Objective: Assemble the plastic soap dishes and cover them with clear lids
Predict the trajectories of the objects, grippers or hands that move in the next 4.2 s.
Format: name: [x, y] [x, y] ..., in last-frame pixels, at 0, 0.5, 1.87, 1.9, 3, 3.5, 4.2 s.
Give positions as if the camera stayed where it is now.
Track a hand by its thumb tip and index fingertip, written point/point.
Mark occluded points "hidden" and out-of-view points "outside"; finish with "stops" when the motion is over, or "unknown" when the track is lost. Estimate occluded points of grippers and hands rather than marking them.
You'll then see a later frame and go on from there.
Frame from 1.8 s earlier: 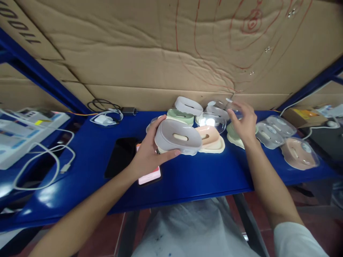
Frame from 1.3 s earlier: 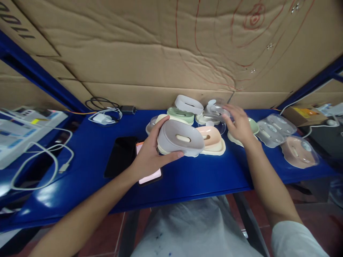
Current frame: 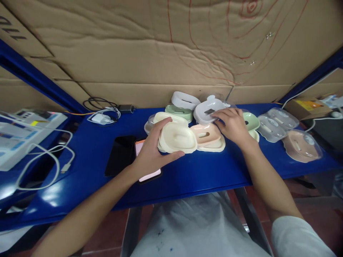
gray soap dish tray: [209, 111] [211, 113] [208, 125] stops
cream soap dish base: [178, 138] [176, 135] [211, 111] stops
gray soap dish tray: [271, 129] [271, 129] [271, 129] [271, 129] [277, 119] [180, 134] [177, 133]
clear plastic lid: [271, 126] [271, 126] [271, 126] [271, 126] [283, 118] [182, 128] [207, 104]
left hand: [183, 153]/[172, 120] [182, 153]/[167, 118] [165, 143]/[160, 120] [165, 143]/[160, 120] [171, 143]/[174, 133] [177, 149]/[167, 116] [164, 139]/[162, 117]
right hand: [217, 120]/[210, 116] [217, 126]/[207, 119] [217, 118]/[215, 115] [218, 118]/[216, 114] [267, 124]/[291, 110] [186, 153]/[183, 126] [203, 116]/[205, 99]

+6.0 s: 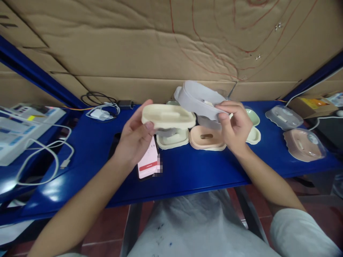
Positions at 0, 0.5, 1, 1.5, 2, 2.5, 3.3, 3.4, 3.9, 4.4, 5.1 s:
gray soap dish tray: [203, 101] [194, 113] stops
cream soap dish base: [168, 116] [153, 109] [173, 121] [202, 94] stops
pink soap dish tray: [304, 145] [304, 145] [304, 145] [304, 145] [304, 145] [296, 145] [164, 117] [166, 119] [169, 121] [164, 118] [196, 87]
clear plastic lid: [307, 142] [307, 142] [307, 142] [307, 142] [307, 142] [304, 142] [206, 60] [212, 75] [204, 89] [204, 89] hidden
cream soap dish base: hidden hidden hidden hidden hidden hidden hidden hidden hidden [161, 128] [155, 113]
left hand: [154, 121]/[151, 104] [144, 112]/[134, 102] [166, 133]/[159, 106] [171, 133]/[165, 112] [170, 130]/[170, 126] [175, 135]/[176, 134] [158, 127]/[153, 105] [161, 127]/[154, 106] [165, 131]/[155, 107] [164, 130]/[154, 105] [154, 119]/[147, 103]
right hand: [219, 113]/[213, 109] [202, 120]/[196, 118] [193, 137]/[187, 123] [212, 109]/[209, 102] [266, 104]/[264, 93] [292, 144]/[302, 137] [198, 83]/[198, 63] [203, 87]/[205, 71] [192, 98]/[186, 83] [168, 119]/[171, 125] [200, 86]/[196, 82]

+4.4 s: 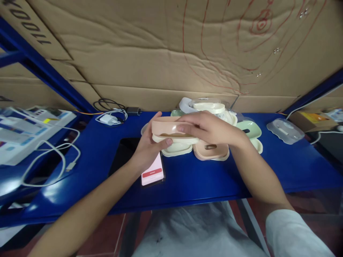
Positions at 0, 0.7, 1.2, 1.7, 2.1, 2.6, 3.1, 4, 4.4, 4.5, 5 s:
pink soap dish tray: [173, 128] [202, 100] [205, 99] stops
cream soap dish base: [174, 140] [169, 126] [162, 126] [154, 118] [157, 116] [152, 117] stops
gray soap dish tray: [285, 131] [285, 131] [285, 131] [285, 131] [279, 130] [276, 134] [272, 113] [176, 131] [179, 133] [178, 133] [182, 136]
clear plastic lid: [286, 128] [286, 128] [286, 128] [283, 127] [281, 127] [277, 129] [284, 111] [252, 115] [242, 118] [235, 114] [235, 114]
left hand: [171, 139]/[161, 114] [162, 127]/[156, 112] [162, 129]/[158, 121] [157, 122]/[148, 119] [154, 119]/[149, 120] [158, 125]/[153, 117] [178, 145]/[176, 122] [175, 144]/[164, 112] [176, 146]/[167, 115] [175, 146]/[167, 114] [179, 154]/[172, 117]
right hand: [176, 129]/[178, 135] [206, 99]/[201, 95] [172, 134]/[167, 130] [246, 90]/[239, 87] [282, 114]/[283, 114] [267, 130]/[276, 127] [263, 115]/[288, 100] [251, 113]/[260, 102] [248, 116]/[247, 110] [248, 116]/[246, 109] [235, 137]/[235, 119]

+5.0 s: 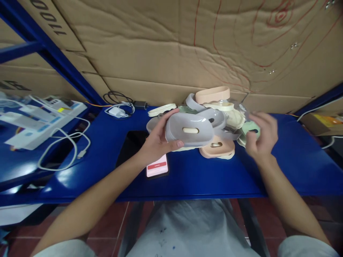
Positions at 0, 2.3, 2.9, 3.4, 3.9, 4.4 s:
gray soap dish tray: [190, 130] [302, 99] [188, 167] [189, 167] [188, 167] [231, 180]
cream soap dish base: [185, 127] [185, 127] [185, 127] [187, 131] [184, 131] [182, 170]
left hand: [185, 147]/[180, 111] [154, 111]/[146, 102] [179, 135]/[186, 127] [179, 136]/[184, 130] [171, 132]/[181, 126] [167, 178]/[179, 175]
right hand: [242, 135]/[244, 116] [303, 119]/[296, 108] [195, 188]/[190, 172] [197, 183]/[192, 167] [195, 192]/[190, 176] [242, 196]/[234, 185]

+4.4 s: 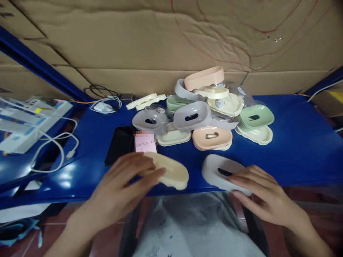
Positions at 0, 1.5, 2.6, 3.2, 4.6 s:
gray soap dish tray: [226, 174] [191, 172] [190, 172] [187, 172] [194, 174]
clear plastic lid: [156, 118] [156, 118] [156, 109] [162, 122] [196, 168]
left hand: [150, 179]/[164, 175] [189, 191]/[194, 179] [189, 191]/[194, 181] [185, 189]/[193, 184] [185, 187]/[187, 167]
right hand: [236, 192]/[228, 181] [229, 155]/[220, 142] [160, 110]/[160, 108] [179, 124]/[164, 116] [208, 191]/[199, 170]

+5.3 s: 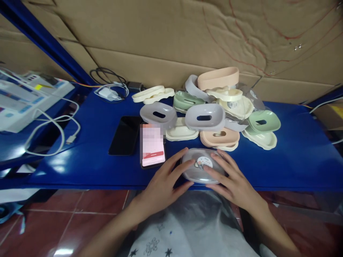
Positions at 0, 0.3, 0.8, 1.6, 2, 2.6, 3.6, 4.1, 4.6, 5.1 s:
gray soap dish tray: [205, 117] [205, 117] [205, 117] [215, 110] [219, 157] [197, 158] [200, 161] [199, 159] [198, 158] [200, 160]
gray soap dish tray: [203, 168] [247, 173] [298, 136] [295, 129] stops
clear plastic lid: [204, 163] [250, 169] [300, 132] [297, 125] stops
cream soap dish base: [182, 131] [182, 131] [182, 131] [182, 131] [184, 139] [189, 173] [197, 178] hidden hidden hidden
left hand: [190, 180]/[194, 161] [191, 182]/[197, 168] [190, 181]/[198, 172] [189, 172]/[196, 162] [190, 159]/[194, 146] [187, 181]/[193, 174] [185, 177]/[197, 167] [185, 174]/[193, 167] [188, 176]/[193, 169] [188, 177]/[195, 168]
right hand: [211, 185]/[204, 169] [253, 189]/[257, 172] [286, 141]/[309, 131] [224, 132]/[222, 123] [232, 176]/[232, 170] [213, 180]/[209, 173] [212, 180]/[204, 171] [210, 179]/[201, 171] [210, 181]/[202, 172] [244, 127]/[242, 115]

